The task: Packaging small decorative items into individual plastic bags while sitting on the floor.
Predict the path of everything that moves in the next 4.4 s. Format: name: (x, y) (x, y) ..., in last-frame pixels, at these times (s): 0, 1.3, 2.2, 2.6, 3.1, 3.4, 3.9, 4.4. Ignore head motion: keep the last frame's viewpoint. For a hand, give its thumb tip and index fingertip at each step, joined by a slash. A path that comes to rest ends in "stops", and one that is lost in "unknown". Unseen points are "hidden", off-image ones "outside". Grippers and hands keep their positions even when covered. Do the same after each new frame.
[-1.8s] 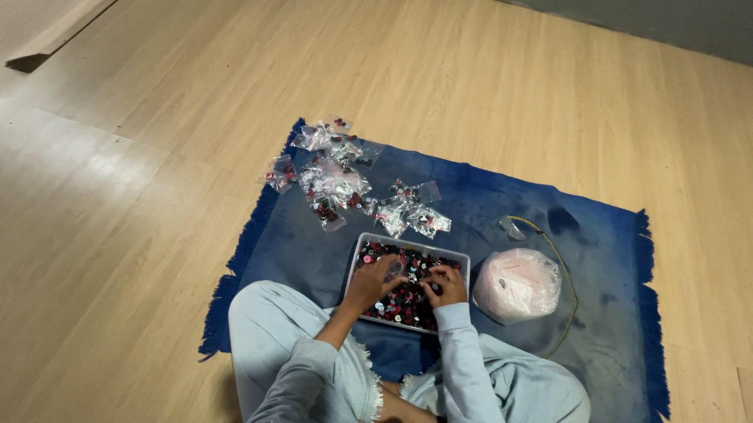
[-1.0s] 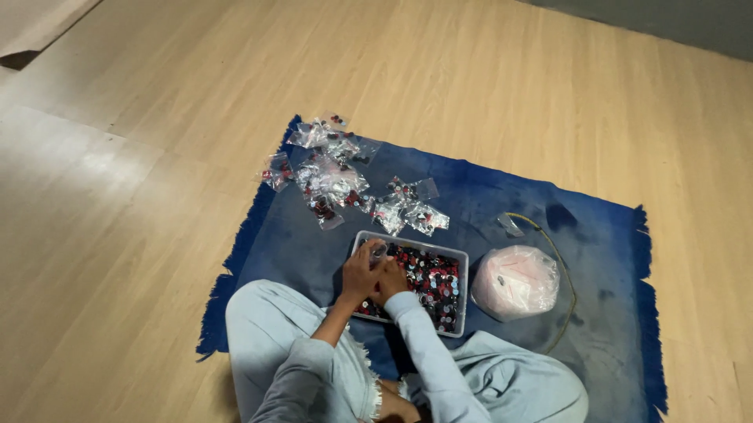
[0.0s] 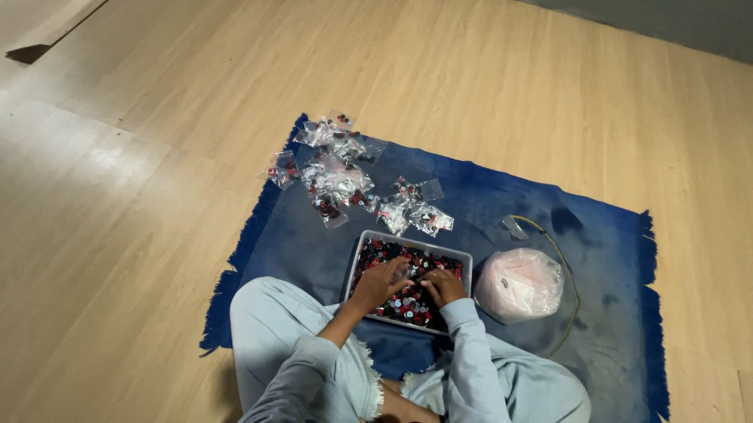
right hand: (423, 282)/(423, 279) (426, 290)/(428, 283) (414, 278)/(420, 271) (424, 280)/(435, 271) (400, 295)/(426, 278) (422, 275)/(422, 267) (427, 276)/(432, 272) (430, 277)/(434, 277)

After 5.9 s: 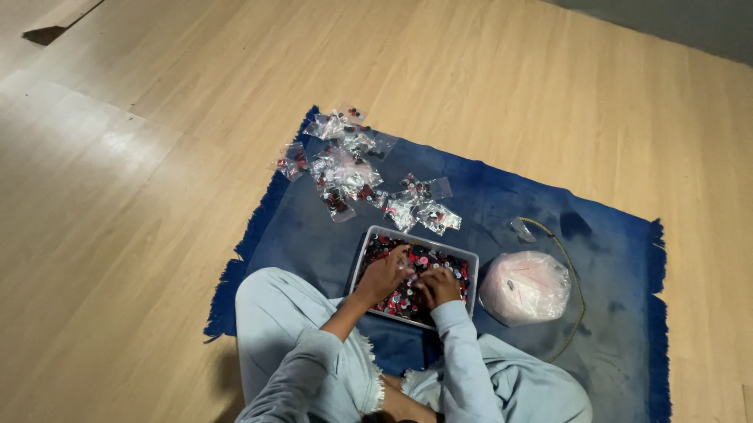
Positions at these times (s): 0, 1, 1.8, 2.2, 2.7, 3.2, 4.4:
left hand: (411, 271)/(404, 246) (416, 287)/(415, 256) (411, 289)/(415, 258) (412, 274)/(403, 245) (414, 279)/(404, 244) (416, 284)/(406, 246) (418, 283)/(417, 267)
right hand: (419, 285)/(420, 281) (435, 271)/(435, 264) (417, 279)/(417, 272) (437, 285)/(450, 271) (419, 285)/(420, 281) (429, 283)/(442, 286) (420, 278)/(424, 273)

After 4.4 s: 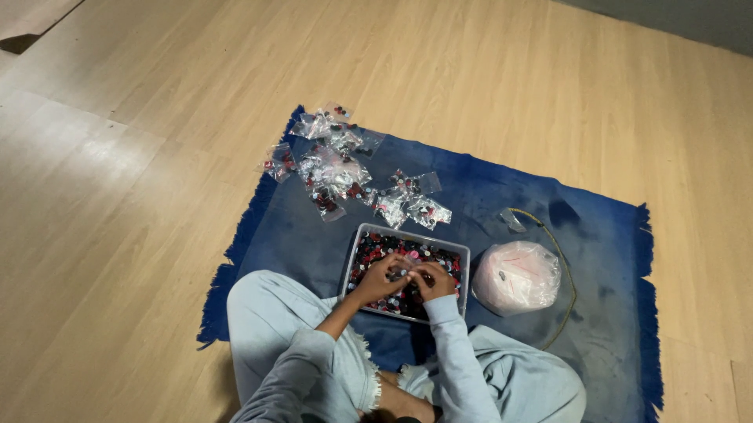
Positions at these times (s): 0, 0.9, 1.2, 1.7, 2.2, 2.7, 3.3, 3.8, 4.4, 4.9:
small clear zip bag of buttons: (401, 269) (403, 271) (353, 218) stops
small clear zip bag: hidden hidden hidden hidden (519, 283) (438, 289) (425, 277) (420, 277) (413, 273) (419, 283)
left hand: (410, 278)/(408, 262) (401, 260)/(400, 259) (348, 221)/(335, 209) (350, 231)/(338, 225) (368, 244)/(356, 233) (421, 293)/(413, 268) (406, 268)/(411, 266) (408, 270)/(409, 265) (410, 280)/(405, 264) (416, 291)/(424, 278)
right hand: (412, 273)/(416, 267) (415, 271)/(416, 268) (513, 273)/(515, 262) (497, 281)/(502, 272) (505, 275)/(514, 282) (443, 284)/(447, 279) (444, 277)/(444, 274) (440, 276)/(450, 267) (421, 281)/(423, 274) (422, 285)/(423, 277)

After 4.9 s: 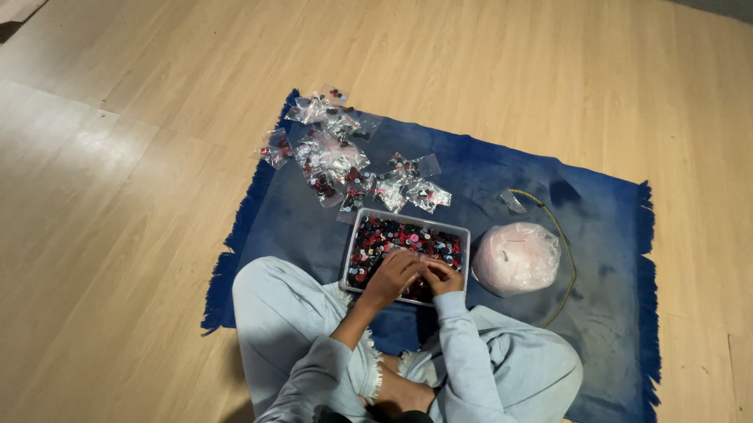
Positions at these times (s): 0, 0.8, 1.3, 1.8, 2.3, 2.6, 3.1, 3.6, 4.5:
small clear zip bag: (419, 267) (418, 272) (413, 264) (416, 267) (415, 263) (415, 263) (415, 262) (415, 262) (408, 253)
left hand: (416, 275)/(424, 261) (414, 281)/(422, 263) (413, 271)/(415, 251) (414, 278)/(420, 254) (420, 274)/(414, 248) (420, 275)/(414, 248) (416, 276)/(416, 248) (418, 275)/(415, 248) (414, 266)/(405, 241)
right hand: (422, 268)/(423, 261) (417, 275)/(419, 265) (424, 278)/(425, 273) (425, 267)/(428, 262) (421, 269)/(432, 259) (419, 269)/(420, 263) (422, 266)/(426, 261) (424, 267)/(442, 251) (434, 258)/(432, 255)

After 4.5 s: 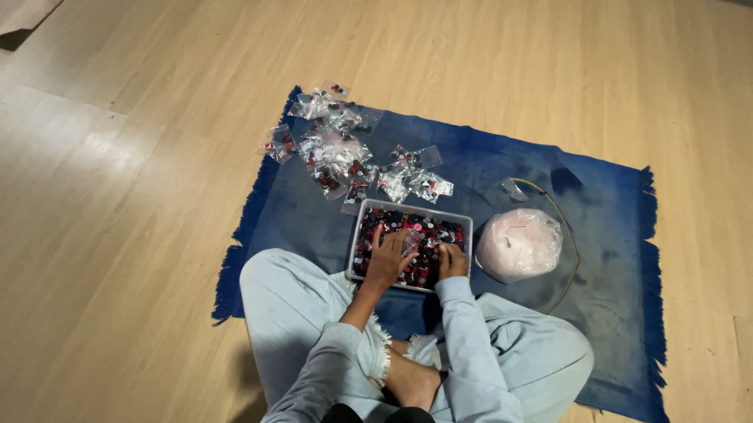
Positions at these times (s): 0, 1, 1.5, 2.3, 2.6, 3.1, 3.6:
left hand: (417, 255)/(407, 230) (415, 250)/(404, 228) (411, 249)/(397, 225) (411, 254)/(402, 229) (408, 247)/(396, 225) (407, 246)/(393, 225) (413, 255)/(403, 231)
right hand: (437, 247)/(434, 245) (480, 261)/(475, 252) (410, 250)/(412, 242) (421, 239)/(424, 237) (406, 252)/(424, 232) (417, 258)/(418, 252) (423, 250)/(426, 242)

